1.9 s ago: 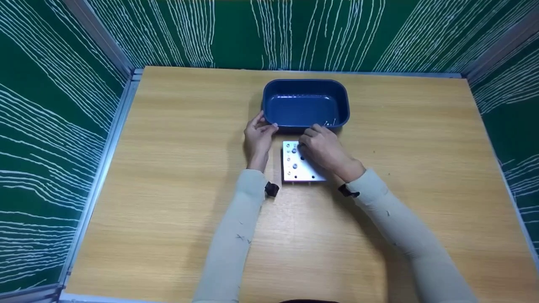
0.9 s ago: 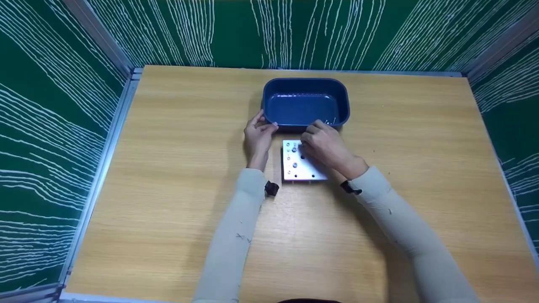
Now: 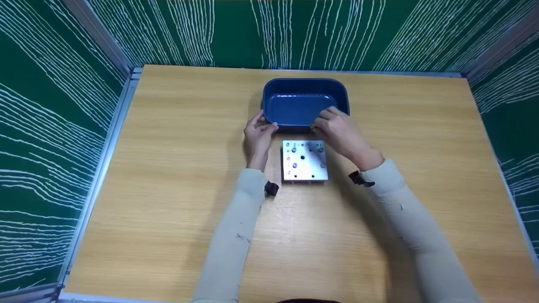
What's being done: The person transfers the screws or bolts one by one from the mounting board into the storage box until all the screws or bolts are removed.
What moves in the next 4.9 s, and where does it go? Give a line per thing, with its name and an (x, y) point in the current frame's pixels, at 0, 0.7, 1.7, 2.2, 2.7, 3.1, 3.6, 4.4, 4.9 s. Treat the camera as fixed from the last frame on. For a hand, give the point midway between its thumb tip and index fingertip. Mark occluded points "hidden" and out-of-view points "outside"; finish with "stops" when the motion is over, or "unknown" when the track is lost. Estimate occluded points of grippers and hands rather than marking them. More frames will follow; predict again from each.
right hand: (323, 127) (332, 113) (332, 115) (331, 116) (329, 115) (329, 111) (317, 116) (300, 137) (296, 140)

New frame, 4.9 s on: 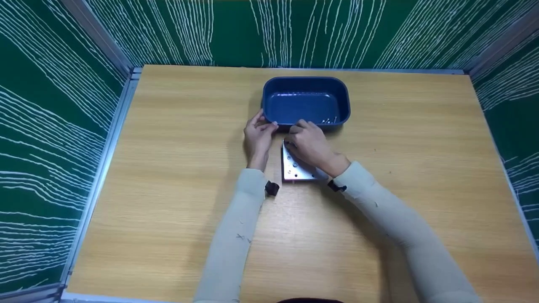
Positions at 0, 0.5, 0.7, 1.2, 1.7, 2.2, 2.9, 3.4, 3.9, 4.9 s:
right hand: (297, 139) (298, 139) (297, 139) (296, 139) (297, 139) (298, 139) (297, 137) (314, 125) (334, 110) (335, 114)

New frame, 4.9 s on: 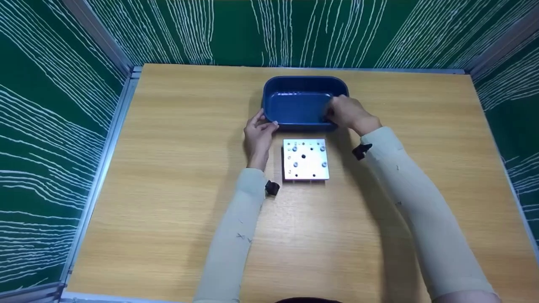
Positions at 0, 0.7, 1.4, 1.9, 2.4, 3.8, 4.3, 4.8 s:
right hand: (336, 113) (334, 112) (335, 113) (331, 110) (320, 123) (299, 153) stops

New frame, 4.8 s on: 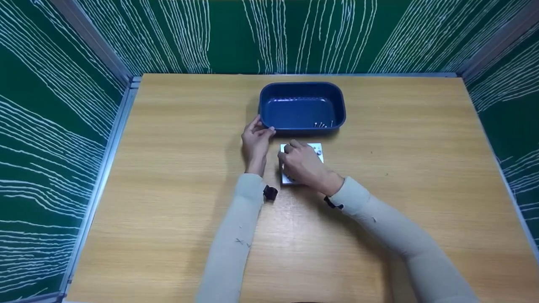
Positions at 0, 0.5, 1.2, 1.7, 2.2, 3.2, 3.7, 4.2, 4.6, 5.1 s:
small silver screw: hidden hidden hidden hidden (291, 153) (311, 118) hidden hidden hidden hidden
right hand: (295, 157) (294, 157) (296, 159) (297, 155) (305, 146) (324, 111) (327, 111) (321, 117) stops

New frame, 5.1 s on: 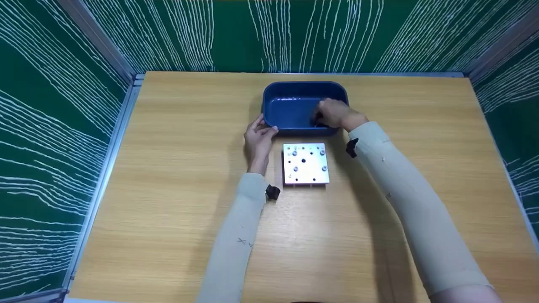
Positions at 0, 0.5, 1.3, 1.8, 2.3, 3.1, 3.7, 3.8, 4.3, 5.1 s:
right hand: (324, 118) (324, 117) (309, 144) (303, 160) (300, 173) (298, 176) (297, 176) (298, 175) (297, 175) (309, 163)

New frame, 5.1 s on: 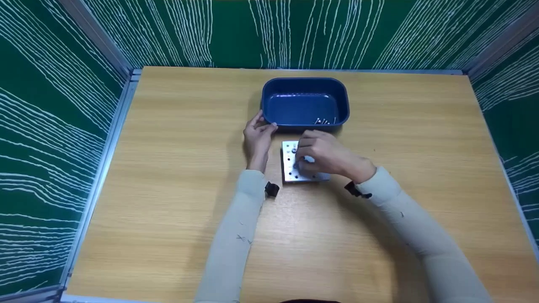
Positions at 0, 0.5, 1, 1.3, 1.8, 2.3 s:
small silver screw: (295, 164) (309, 141) (313, 125) hidden hidden hidden
right hand: (309, 160) (321, 140) (326, 123) (328, 115) (326, 113) (323, 114)

